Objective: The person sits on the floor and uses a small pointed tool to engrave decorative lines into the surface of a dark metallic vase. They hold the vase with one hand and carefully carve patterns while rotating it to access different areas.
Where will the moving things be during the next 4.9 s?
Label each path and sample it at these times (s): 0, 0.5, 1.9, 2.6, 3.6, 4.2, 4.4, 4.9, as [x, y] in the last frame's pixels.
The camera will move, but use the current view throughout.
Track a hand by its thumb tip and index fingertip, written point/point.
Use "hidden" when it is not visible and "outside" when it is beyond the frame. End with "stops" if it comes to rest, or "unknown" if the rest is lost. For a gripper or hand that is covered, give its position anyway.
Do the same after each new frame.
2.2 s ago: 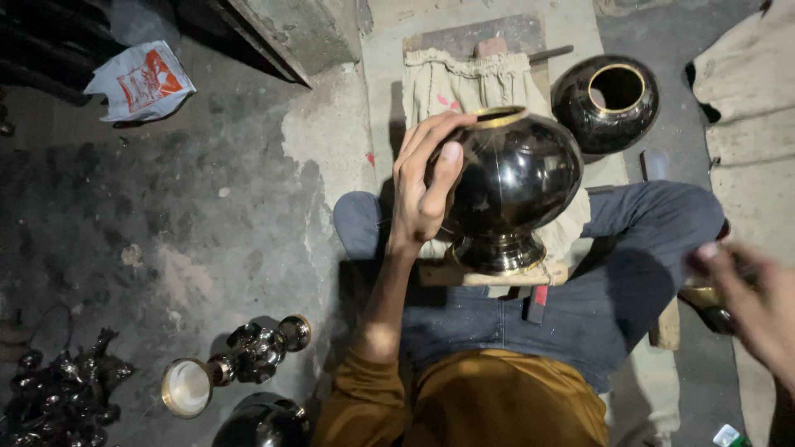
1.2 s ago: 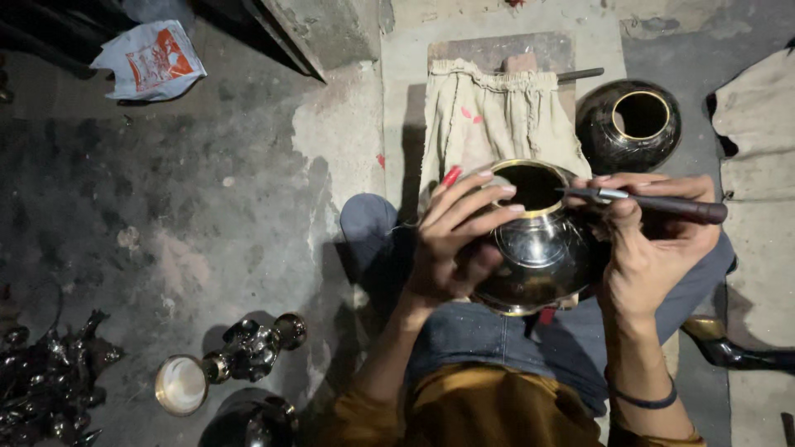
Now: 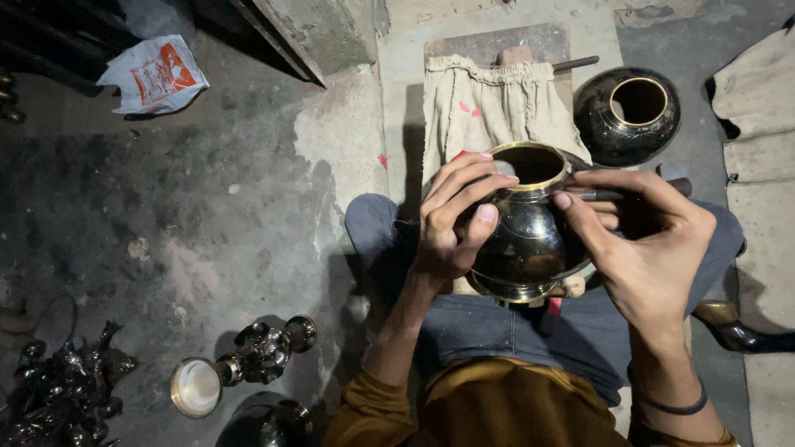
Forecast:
dark metallic footed vase with brass rim: [527, 223] [527, 222] [525, 217] [526, 214] [528, 203] [529, 200] stops
pointed engraving tool with dark handle: [619, 194] [620, 191] [619, 183] [619, 186] [621, 181] [618, 175] [618, 173] [618, 165]
left hand: [491, 210]/[505, 176] [489, 207]/[505, 174] [486, 194]/[503, 163] [484, 189]/[502, 159] [482, 163]/[501, 138] [481, 157]/[500, 133] [480, 152]/[499, 129] [479, 142]/[498, 121]
right hand: [568, 195]/[583, 175] [567, 191]/[579, 185] [565, 186]/[578, 182] [567, 194]/[579, 186] [568, 183]/[583, 172] [565, 173]/[578, 162] stops

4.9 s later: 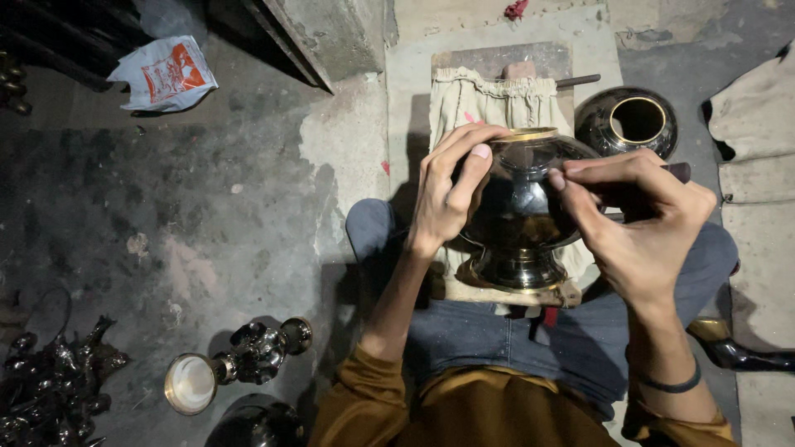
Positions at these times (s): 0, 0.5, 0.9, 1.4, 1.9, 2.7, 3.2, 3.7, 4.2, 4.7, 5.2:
dark metallic footed vase with brass rim: [528, 204] [527, 198] [527, 192] [527, 186] [527, 180] [525, 165] [524, 159] [522, 153] [519, 150] [518, 149] [514, 200]
pointed engraving tool with dark handle: [616, 178] [614, 176] [611, 174] [612, 174] [609, 177] [603, 159] [603, 162] [596, 163] [593, 165] [593, 175] [632, 126]
left hand: [482, 150]/[501, 131] [482, 138]/[499, 123] [482, 131]/[499, 119] [477, 123]/[494, 111] [475, 113]/[494, 106] [469, 96]/[490, 92] [468, 92]/[491, 87] [467, 87]/[486, 88] [463, 81]/[486, 84] [462, 84]/[485, 84] [440, 140]/[481, 129]
right hand: [566, 178]/[576, 168] [562, 174]/[575, 168] [562, 172]/[575, 166] [559, 170]/[572, 169] [559, 173]/[570, 172] [554, 162]/[565, 158] [551, 162]/[564, 160] [547, 166]/[560, 164] [546, 176]/[558, 168] [555, 182]/[564, 172] [609, 126]/[631, 122]

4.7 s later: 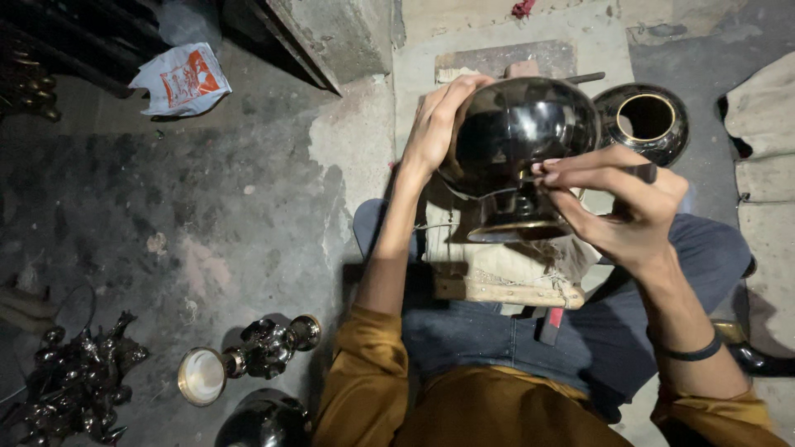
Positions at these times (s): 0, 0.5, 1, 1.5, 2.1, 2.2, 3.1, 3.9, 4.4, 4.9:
dark metallic footed vase with brass rim: [522, 149] [517, 200] [526, 228] [514, 223] [513, 229] [521, 228] [540, 250] [531, 239] stops
pointed engraving tool with dark handle: [594, 175] [634, 125] [623, 183] [684, 199] [693, 204] [687, 202] [709, 208] [661, 250] [655, 248] [652, 240]
left hand: [464, 85]/[489, 84] [443, 141]/[484, 130] [470, 197]/[491, 171] [450, 175]/[482, 166] [454, 168]/[482, 172] [455, 170]/[480, 179] [482, 258]/[499, 239] [480, 234]/[493, 218] [484, 243]/[499, 222] [485, 243]/[499, 223]
right hand: [556, 182]/[564, 172] [610, 125]/[634, 121] [613, 177]/[634, 182] [671, 191]/[695, 192] [682, 198]/[704, 201] [674, 198]/[696, 202] [661, 197]/[684, 190] [610, 239]/[628, 228] [602, 232]/[619, 217] [598, 221]/[610, 212]

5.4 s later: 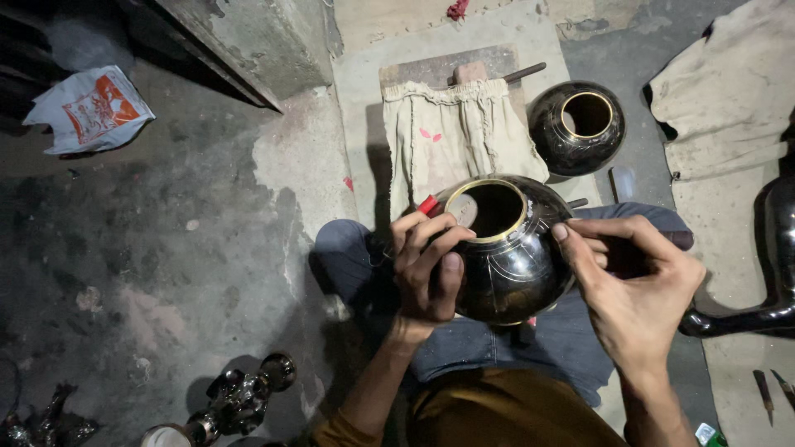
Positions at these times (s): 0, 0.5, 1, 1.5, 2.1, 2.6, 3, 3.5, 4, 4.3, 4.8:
pointed engraving tool with dark handle: [619, 236] [621, 233] [620, 236] [621, 244] [621, 249] [624, 245] [609, 232] [608, 231] [610, 235] [609, 235] [613, 217]
left hand: [454, 256]/[468, 231] [449, 247]/[465, 227] [444, 248]/[466, 227] [444, 248]/[460, 226] [443, 249]/[460, 227] [443, 249]/[460, 225] [445, 252]/[463, 230] [443, 251]/[462, 230] [443, 249]/[462, 228] [444, 249]/[461, 227] [443, 238]/[461, 219]
right hand: [564, 230]/[573, 224] [563, 236]/[573, 224] [569, 244]/[572, 230] [566, 252]/[572, 241] [566, 259]/[571, 249] [568, 253]/[575, 242] [558, 235]/[563, 223] [557, 239]/[561, 224] [559, 243]/[564, 232] [560, 249]/[565, 234] [560, 239]/[567, 222]

